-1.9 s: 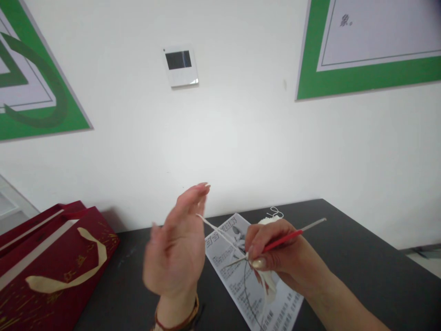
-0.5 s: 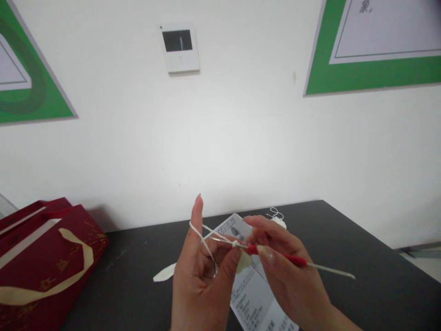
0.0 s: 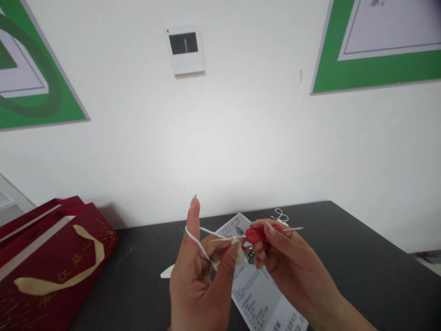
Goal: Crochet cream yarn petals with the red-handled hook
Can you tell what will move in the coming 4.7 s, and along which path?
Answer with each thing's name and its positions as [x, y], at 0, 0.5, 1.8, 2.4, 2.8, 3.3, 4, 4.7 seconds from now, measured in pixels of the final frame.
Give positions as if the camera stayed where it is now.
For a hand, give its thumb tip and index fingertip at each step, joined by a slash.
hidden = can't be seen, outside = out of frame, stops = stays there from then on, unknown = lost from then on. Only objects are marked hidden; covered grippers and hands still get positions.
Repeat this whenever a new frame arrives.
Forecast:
red-handled crochet hook: [260, 234] [252, 267] [280, 244] [287, 245] [258, 237] [260, 238] [259, 233] [314, 255]
cream crochet petal in progress: [238, 257] [236, 268] [211, 292] [204, 302] [226, 274] [238, 267] [233, 266] [229, 274]
left hand: [236, 238]/[182, 201] [238, 241]/[199, 198] [218, 267]/[184, 197] [219, 275]/[206, 201] [229, 256]/[196, 197] [239, 250]/[207, 199] [235, 247]/[208, 201] [233, 251]/[186, 199]
right hand: [263, 224]/[253, 227] [262, 300]/[250, 287] [287, 247]/[278, 245] [296, 247]/[284, 250] [261, 220]/[256, 231] [260, 227]/[255, 231] [261, 218]/[256, 230] [304, 245]/[297, 242]

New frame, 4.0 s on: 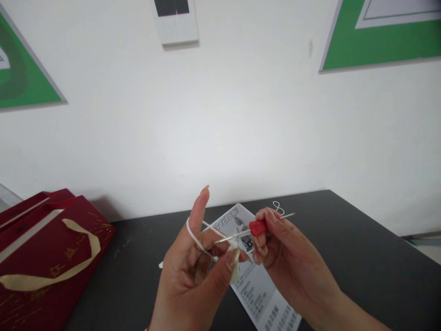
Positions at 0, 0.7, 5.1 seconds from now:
red-handled crochet hook: [262, 226] [333, 254] hidden
cream crochet petal in progress: [234, 266] [229, 273] [229, 287]
left hand: [236, 243]/[205, 192] [233, 248]/[180, 190] [240, 246]/[238, 253]
right hand: [265, 210]/[258, 224] [320, 243]/[311, 239] unknown

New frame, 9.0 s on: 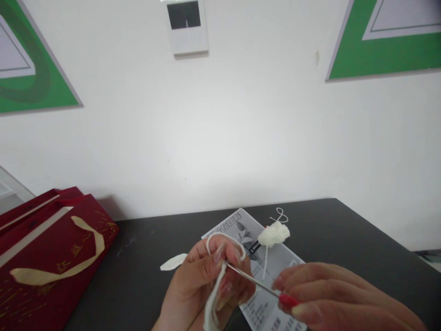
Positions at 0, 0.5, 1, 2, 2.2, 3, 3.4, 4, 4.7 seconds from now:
red-handled crochet hook: hidden hidden [310, 280] hidden hidden [288, 257] [286, 245] [286, 242] [284, 249]
cream crochet petal in progress: [213, 302] [217, 288] [216, 295] [209, 304] [219, 301] [237, 279] [240, 288] [229, 301] [226, 320]
left hand: [231, 251]/[238, 264] [214, 234]/[226, 251] [220, 241]/[220, 256] [215, 241]/[217, 269] [209, 241]/[222, 270] [234, 257]/[219, 212] [233, 255]/[194, 195] [234, 264]/[192, 194] [236, 278]/[214, 203]

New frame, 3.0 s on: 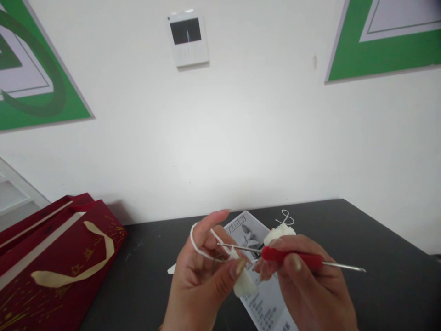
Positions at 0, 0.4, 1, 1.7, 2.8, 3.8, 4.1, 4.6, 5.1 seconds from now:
red-handled crochet hook: [291, 257] [289, 246] [289, 243] [288, 250] [307, 259] [271, 246] [267, 243] [272, 243] [275, 246]
cream crochet petal in progress: [243, 279] [245, 288] [236, 299] [233, 316] [239, 324] [244, 290] [247, 286] [248, 288] [248, 297]
left hand: [239, 258]/[224, 215] [238, 256]/[199, 199] [239, 264]/[198, 199] [242, 278]/[219, 207] [250, 294]/[234, 221] [246, 279]/[228, 212] [248, 261]/[223, 212] [246, 257]/[193, 199] [248, 257]/[187, 201]
right hand: [290, 254]/[281, 247] [285, 234]/[278, 242] [284, 234]/[284, 243] [281, 235]/[279, 248] [295, 244]/[294, 260] [267, 226]/[266, 244] [265, 227]/[262, 240] [268, 229]/[264, 242] [269, 238]/[267, 243]

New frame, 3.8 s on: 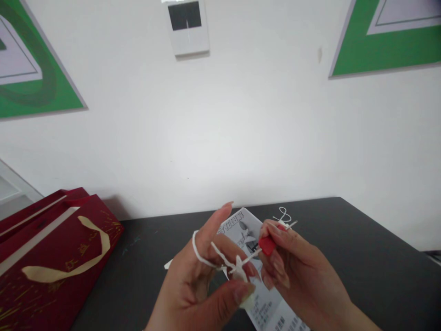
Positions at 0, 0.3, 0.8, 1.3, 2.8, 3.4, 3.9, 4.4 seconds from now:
red-handled crochet hook: [270, 243] [267, 240] [271, 240] [274, 243] [308, 259] [287, 264] [291, 258] [291, 266]
cream crochet petal in progress: [243, 290] [246, 285] [246, 286] [246, 295] [276, 267] [269, 289] [275, 281] [267, 283]
left hand: [245, 278]/[227, 208] [247, 258]/[221, 207] [245, 254]/[190, 194] [247, 254]/[184, 196] [181, 198]/[189, 196] [201, 219]/[213, 216] unknown
right hand: [267, 223]/[266, 241] [264, 224]/[261, 237] [268, 226]/[263, 239] [269, 235]/[266, 240] [268, 258]/[273, 249] [257, 277]/[259, 264] [258, 274]/[260, 261] [253, 266]/[251, 262]

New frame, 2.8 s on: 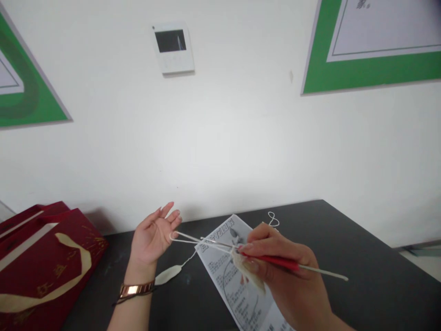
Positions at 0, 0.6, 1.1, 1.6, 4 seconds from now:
red-handled crochet hook: [276, 261] [258, 267] [262, 262] [261, 269] hidden
cream crochet petal in progress: [248, 270] [241, 292] [247, 284] [240, 286] [235, 306]
left hand: [168, 208]/[177, 206] [184, 229]/[196, 226] unknown
right hand: [243, 263]/[246, 254] [232, 282]/[233, 269] [234, 279]/[235, 266] [229, 271]/[226, 267] unknown

